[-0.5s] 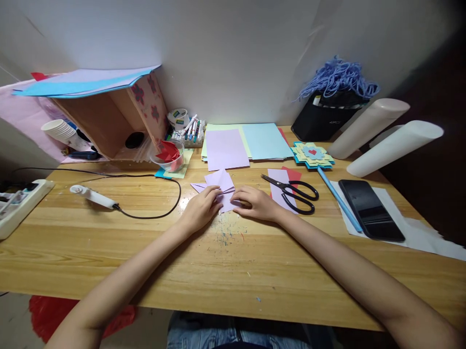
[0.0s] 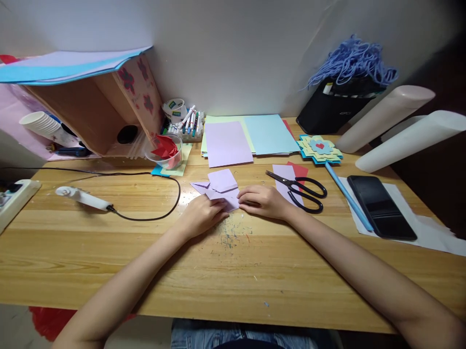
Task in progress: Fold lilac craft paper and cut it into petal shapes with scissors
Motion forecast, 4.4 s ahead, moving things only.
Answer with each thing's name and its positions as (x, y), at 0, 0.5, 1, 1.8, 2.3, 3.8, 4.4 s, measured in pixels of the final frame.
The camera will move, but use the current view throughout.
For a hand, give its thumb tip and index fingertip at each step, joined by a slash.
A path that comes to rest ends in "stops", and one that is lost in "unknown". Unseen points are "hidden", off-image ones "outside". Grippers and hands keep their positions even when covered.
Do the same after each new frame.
left hand: (227, 215)/(224, 209) (230, 213)/(226, 205) (228, 199)/(224, 202) (229, 197)/(223, 199) (228, 197)/(222, 196) (221, 201)/(229, 200) (224, 191)/(220, 178)
right hand: (243, 205)/(240, 206) (242, 204)/(240, 206) (243, 201)/(246, 202) (243, 199)/(245, 201) (244, 199)/(249, 200) (259, 196)/(254, 206) (257, 197)/(252, 206)

